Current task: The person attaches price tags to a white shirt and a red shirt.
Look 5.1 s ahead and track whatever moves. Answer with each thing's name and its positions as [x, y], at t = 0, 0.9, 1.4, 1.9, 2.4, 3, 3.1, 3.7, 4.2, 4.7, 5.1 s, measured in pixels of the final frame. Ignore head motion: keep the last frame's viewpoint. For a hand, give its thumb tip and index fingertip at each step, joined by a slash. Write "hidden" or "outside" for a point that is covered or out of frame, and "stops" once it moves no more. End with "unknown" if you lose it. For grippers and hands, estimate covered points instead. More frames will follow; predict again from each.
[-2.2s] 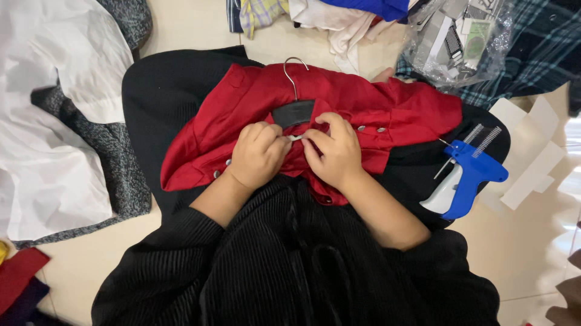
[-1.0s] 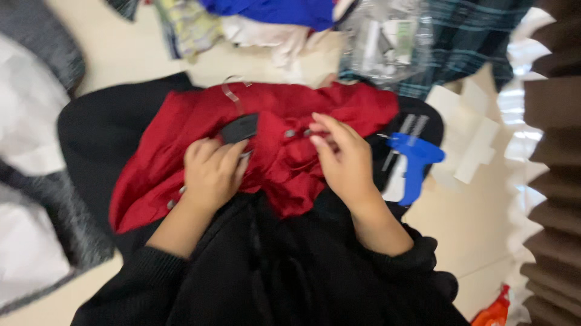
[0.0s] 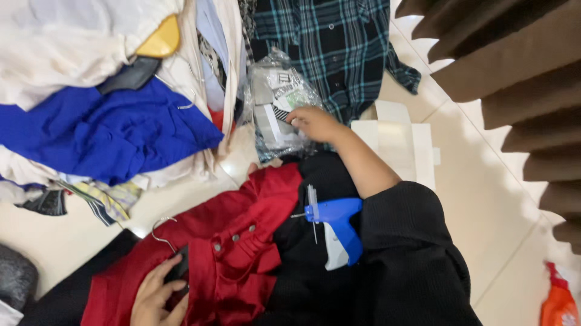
red button-up shirt on a hanger: [204, 254] [203, 238] [184, 265] [174, 277] [188, 280] [180, 282] [182, 281] [185, 284] [183, 277] [176, 281] [176, 281]
blue tagging gun: [338, 222] [338, 222] [338, 222] [338, 222] [338, 222] [338, 222] [338, 222] [335, 219] [240, 274] [234, 281] [224, 290]
black-and-white striped price tag: [283, 115] [317, 132] [349, 147] [204, 279] [211, 272] [203, 295] [204, 296] [209, 301] [208, 300] [203, 308] [206, 307]
left hand: [190, 295]/[185, 285] [179, 294]/[182, 285] [188, 287]/[178, 283] [196, 301]/[180, 287] [196, 300]/[187, 296] [189, 300]/[187, 295] [189, 299]/[187, 295] [189, 296]/[186, 295] [188, 293]/[184, 292] [183, 299]/[178, 298] [184, 298]/[178, 301]
right hand: [295, 122]/[288, 120] [301, 121]/[305, 122] [344, 168]/[345, 162] [209, 294]/[215, 283] [224, 285]/[214, 270] [222, 301]/[203, 286] [217, 307]/[203, 287] [321, 238]/[350, 231] [240, 288]/[254, 276] [242, 291]/[253, 281] [236, 294]/[248, 286]

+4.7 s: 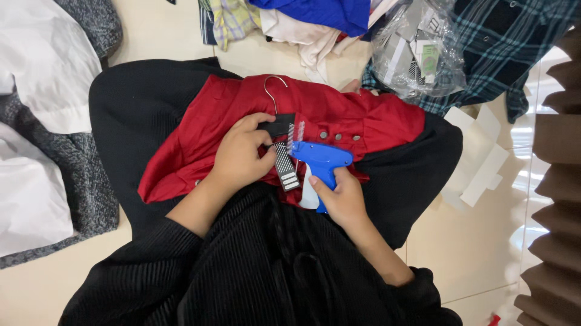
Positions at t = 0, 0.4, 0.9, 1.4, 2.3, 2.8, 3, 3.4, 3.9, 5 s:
red button-up shirt on a hanger: [277, 131] [281, 133] [289, 131] [283, 135] [322, 134] [313, 128] [305, 128] [288, 143] outside hidden
blue tagging gun: [320, 165] [317, 164] [322, 164] [320, 163] [522, 66] [404, 66] [421, 59] stops
black-and-white striped price tag: [285, 168] [289, 168] [298, 164] [295, 163] [280, 148] [273, 146] [274, 146] [280, 145] outside hidden
left hand: [274, 150]/[270, 146] [275, 149]/[270, 148] [286, 157]/[286, 148] [288, 157]/[289, 148] [281, 131]/[277, 125] [262, 127]/[266, 121] [254, 126]/[257, 118] [238, 140]/[236, 124] [236, 79]/[169, 42] unknown
right hand: [314, 178]/[322, 178] [312, 176]/[320, 178] [313, 176]/[315, 169] [313, 172]/[302, 167] [495, 83]/[504, 77] [428, 75]/[426, 74] [431, 55]/[432, 54] [369, 106]/[366, 94] [468, 52]/[469, 36] unknown

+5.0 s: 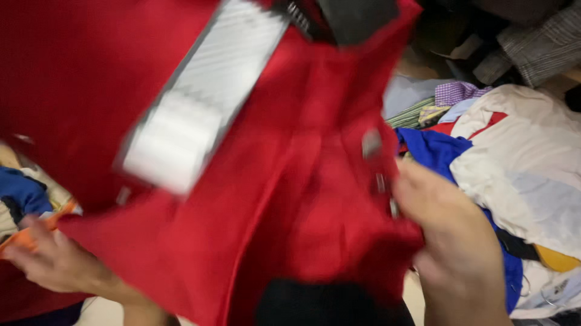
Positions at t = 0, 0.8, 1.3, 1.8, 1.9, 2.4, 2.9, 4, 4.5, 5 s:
red button-up shirt on a hanger: [245, 172] [200, 174] [248, 225] stops
blue shirt on a black hanger: [440, 158] [440, 158] [440, 158] [473, 229] [473, 229] [428, 191] [419, 184] [419, 184] [442, 225] [488, 284]
white shirt on a yellow hanger: [522, 186] [522, 186] [522, 186] [522, 186] [522, 186] [522, 186] [450, 235] [520, 192] stops
left hand: [138, 227]/[63, 236] [255, 225]/[239, 203] [301, 235]/[292, 215] [392, 266]/[389, 263] [391, 265]/[387, 261] [394, 264]/[391, 259] [394, 264]/[389, 262] [391, 264]/[387, 265] [389, 266]/[384, 268] [375, 309]/[382, 300]
right hand: [389, 188]/[358, 161] [354, 232]/[359, 224] [507, 268]/[544, 265] [509, 268]/[516, 267] [508, 272]/[511, 270] [424, 318]/[421, 314] [462, 316]/[452, 317] outside [440, 311]/[447, 297] outside

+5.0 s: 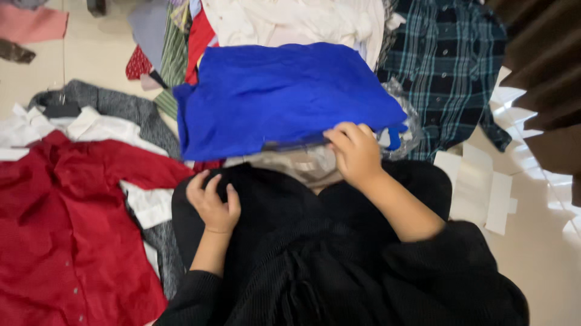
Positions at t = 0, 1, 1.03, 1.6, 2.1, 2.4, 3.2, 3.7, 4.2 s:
blue shirt on a black hanger: [281, 100] [276, 182] [276, 181] [275, 181] [276, 179] [276, 178] [270, 176] [273, 173] [264, 178]
left hand: [230, 186]/[222, 176] [285, 230]/[283, 228] [284, 230]/[282, 228] [326, 221]/[323, 205] [320, 204]/[314, 204] [321, 206]/[315, 206] [271, 212]/[272, 199] [265, 223]/[266, 202] [294, 222]/[292, 206]
right hand: [327, 145]/[325, 137] [334, 201]/[330, 199] [334, 201]/[330, 199] [333, 203]/[330, 200] [331, 201]/[330, 198] [326, 205]/[327, 203] [329, 207]/[323, 198] [330, 208]/[328, 179] [353, 186]/[344, 186]

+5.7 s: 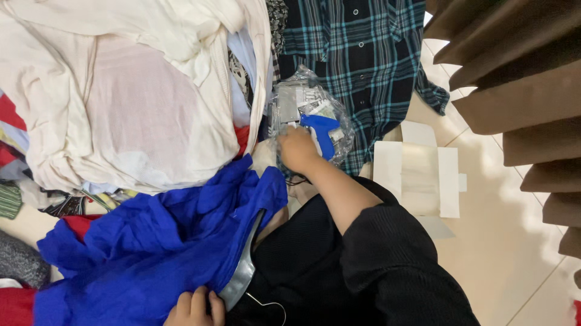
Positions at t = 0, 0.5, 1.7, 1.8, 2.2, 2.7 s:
black-and-white striped price tag: hidden hidden [299, 125] [296, 125] [293, 143] [293, 143]
left hand: [211, 291]/[205, 288] [210, 296]/[209, 300] [208, 291]/[205, 293] [207, 291]/[204, 294] [208, 291]/[204, 289] [208, 290]/[203, 288]
right hand: [282, 147]/[281, 139] [268, 141]/[282, 144] [311, 136]/[309, 127] [305, 140]/[307, 128] [309, 129]/[314, 125] [303, 137]/[324, 129]

